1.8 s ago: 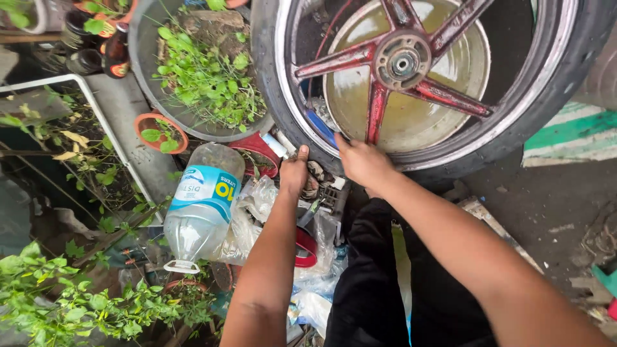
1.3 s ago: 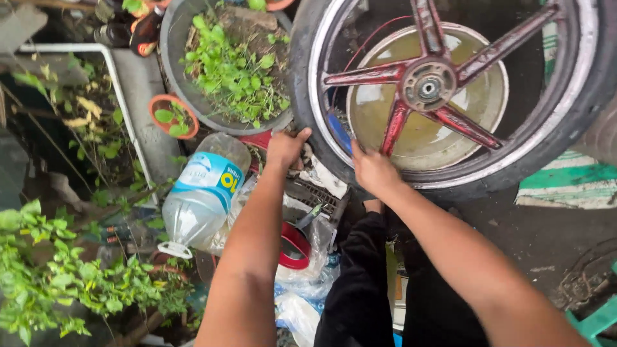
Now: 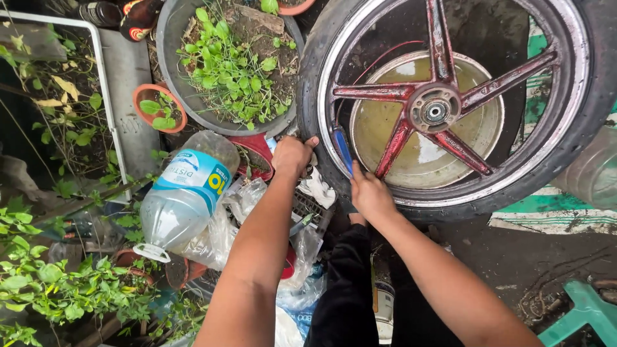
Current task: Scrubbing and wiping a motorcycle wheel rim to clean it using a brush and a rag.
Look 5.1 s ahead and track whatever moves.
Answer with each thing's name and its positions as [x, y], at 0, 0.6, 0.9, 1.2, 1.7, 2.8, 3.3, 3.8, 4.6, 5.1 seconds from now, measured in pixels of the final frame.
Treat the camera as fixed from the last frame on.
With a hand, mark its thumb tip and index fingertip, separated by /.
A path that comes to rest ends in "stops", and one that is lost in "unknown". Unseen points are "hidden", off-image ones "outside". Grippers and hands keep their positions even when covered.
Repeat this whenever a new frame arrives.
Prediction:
blue scrub brush: [344, 152] [335, 120] [334, 117] [345, 71] [349, 63] [342, 75] [341, 80] [335, 101] [343, 69] [346, 66]
right hand: [349, 177]/[350, 157] [332, 150]/[337, 129] [333, 145]/[339, 125] [336, 105]/[345, 86] [338, 100]/[346, 81] [338, 112]/[345, 92] [335, 113]/[344, 95] [335, 130]/[340, 110] [335, 103]/[343, 85] [339, 99]/[350, 81]

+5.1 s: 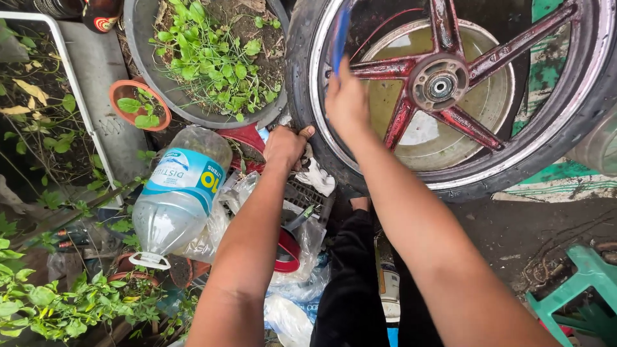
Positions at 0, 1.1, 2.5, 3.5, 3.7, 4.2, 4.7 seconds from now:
blue scrub brush: [339, 44] [365, 138] [412, 190] [269, 258] [265, 258] [272, 250] [272, 250]
dirty beige rag: hidden hidden [391, 264] [319, 309] [318, 304] [352, 269] [482, 220]
left hand: [313, 131]/[299, 149] [301, 138]/[290, 142] [390, 271]/[376, 258] [316, 312]/[312, 304] [316, 312]/[309, 301] [355, 281]/[326, 254] [393, 237]/[391, 228]
right hand: [334, 82]/[344, 61] [365, 155]/[368, 137] [437, 219]/[416, 207] [270, 252]/[273, 249] [272, 255]/[266, 252] [370, 292]/[375, 233] [507, 243]/[498, 213]

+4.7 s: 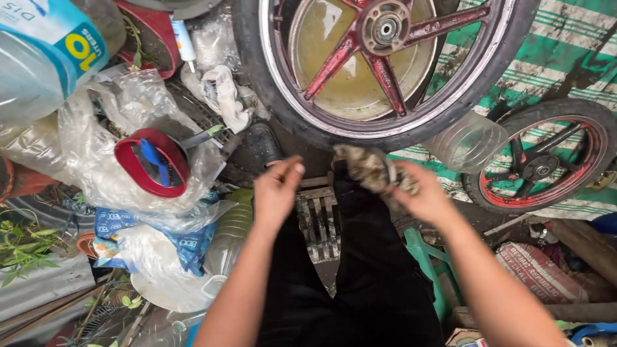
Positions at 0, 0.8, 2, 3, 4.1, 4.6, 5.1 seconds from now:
dirty beige rag: [374, 171] [481, 61] [475, 56] [473, 89] [436, 123] [360, 138] [407, 135]
left hand: [301, 166]/[300, 159] [242, 58]/[220, 46] [244, 51]/[240, 47] [246, 51]/[247, 53] [247, 48]/[231, 50] stops
right hand: [386, 192]/[387, 167] [499, 69]/[497, 56] [495, 66]/[480, 40] [453, 121]/[450, 102] [433, 140]/[423, 116] [351, 153]/[355, 141] [391, 157]/[393, 146]

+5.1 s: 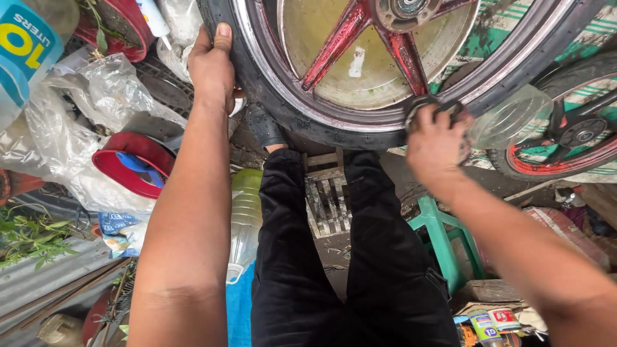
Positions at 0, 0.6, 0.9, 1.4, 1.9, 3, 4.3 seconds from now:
dirty beige rag: [434, 118] [460, 110] [350, 121] [415, 126] [312, 117] [252, 55] outside
left hand: [224, 26]/[202, 27] [226, 25]/[203, 28] [225, 25]/[201, 27] [226, 28]/[201, 31] [228, 23]/[212, 19] [209, 27]/[222, 46] outside
right hand: [413, 147]/[415, 131] [448, 144]/[429, 122] [343, 148]/[336, 126] [421, 145]/[411, 136] [322, 126]/[313, 108] [241, 11]/[251, 7] outside

